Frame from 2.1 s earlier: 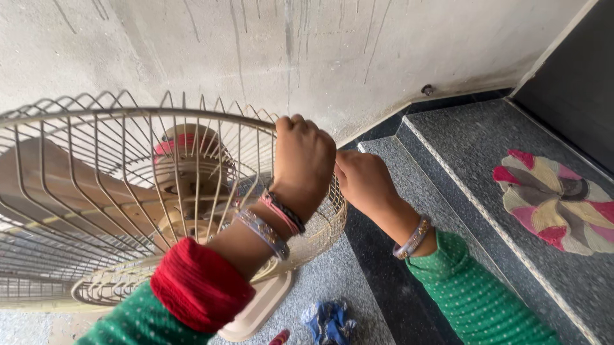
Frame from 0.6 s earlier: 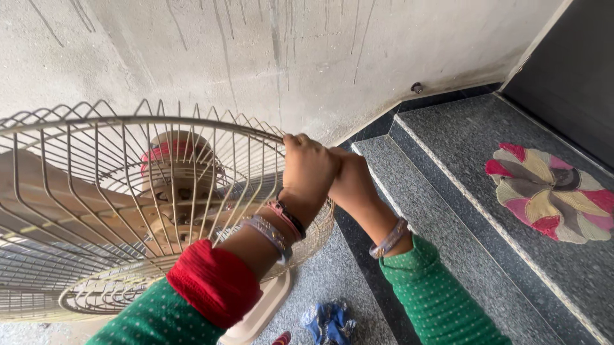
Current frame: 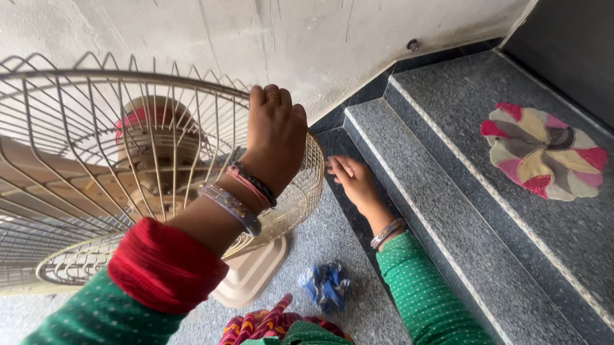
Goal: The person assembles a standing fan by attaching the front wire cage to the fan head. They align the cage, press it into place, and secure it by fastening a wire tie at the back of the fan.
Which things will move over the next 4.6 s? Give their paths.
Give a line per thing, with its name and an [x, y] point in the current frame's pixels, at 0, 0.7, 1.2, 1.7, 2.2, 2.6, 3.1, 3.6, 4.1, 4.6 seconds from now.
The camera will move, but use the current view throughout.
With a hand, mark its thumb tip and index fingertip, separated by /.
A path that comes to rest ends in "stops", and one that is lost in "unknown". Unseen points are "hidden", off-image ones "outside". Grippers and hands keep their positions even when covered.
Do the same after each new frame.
gold wire front fan cage: [125, 235] [152, 235] [184, 222] [204, 225] [204, 225] [204, 225] [208, 229] [206, 219] [206, 219] [210, 215]
left hand: [293, 136]/[282, 119] [278, 201]/[300, 180] [196, 276]/[205, 253] [172, 300]/[179, 291] [179, 287]/[197, 281] [205, 260]/[204, 244] [208, 251]/[217, 231] [210, 249]/[220, 232] [201, 251]/[218, 230] [201, 239]/[210, 229]
right hand: [335, 162]/[328, 158] [342, 169]/[332, 164] [339, 201]/[342, 192] [286, 249]/[290, 243] [311, 237]/[304, 236] [302, 228]/[294, 209] [303, 221]/[288, 205] [285, 218]/[290, 207] [274, 212]/[274, 210] [275, 215]/[274, 212]

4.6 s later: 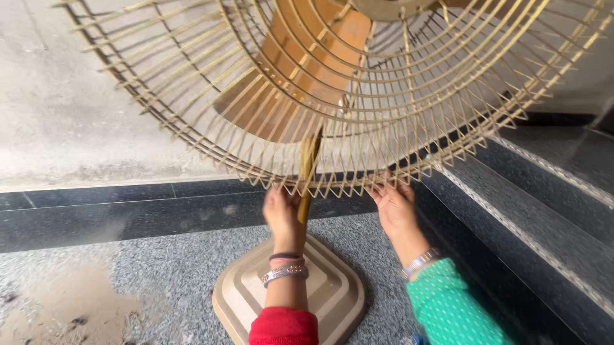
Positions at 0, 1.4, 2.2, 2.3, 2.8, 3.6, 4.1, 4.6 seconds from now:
gold wire front fan cage: [374, 19] outside outside outside outside hidden hidden hidden
blue patterned cloth: [414, 341] [414, 341] [414, 341] [414, 341] [414, 341] [414, 341] [414, 341] outside
left hand: [269, 183]/[283, 176] [218, 177]/[242, 173] [219, 177]/[245, 163] [222, 177]/[242, 161] [245, 162]/[240, 154] [405, 257]/[380, 232] outside/[402, 321] outside
right hand: [385, 179]/[385, 175] [247, 202]/[258, 200] [262, 228]/[260, 217] [279, 214]/[269, 197] [334, 222]/[330, 187] [431, 291]/[436, 263] outside outside

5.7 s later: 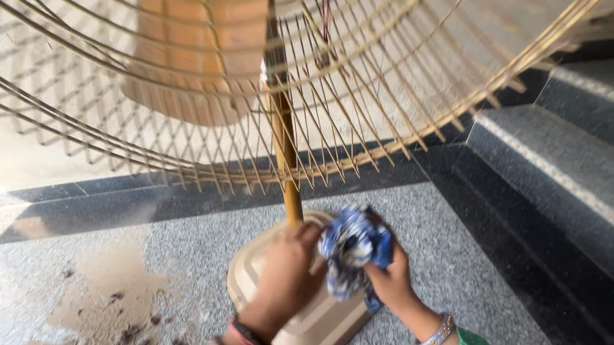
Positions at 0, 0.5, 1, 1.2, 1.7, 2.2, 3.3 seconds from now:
gold wire front fan cage: [269, 48] [269, 48] outside outside outside stops
blue patterned cloth: [355, 251] [390, 253] hidden hidden hidden hidden hidden
left hand: [324, 265]/[325, 232] [258, 200]/[242, 172] [151, 133]/[140, 144] [158, 139]/[148, 150] [146, 123]/[43, 117] [110, 170]/outside outside
right hand: [359, 256]/[367, 222] [396, 271]/[409, 228] [376, 125]/[443, 119] [367, 118]/[430, 107] [312, 96]/outside [190, 100]/outside [103, 196]/outside

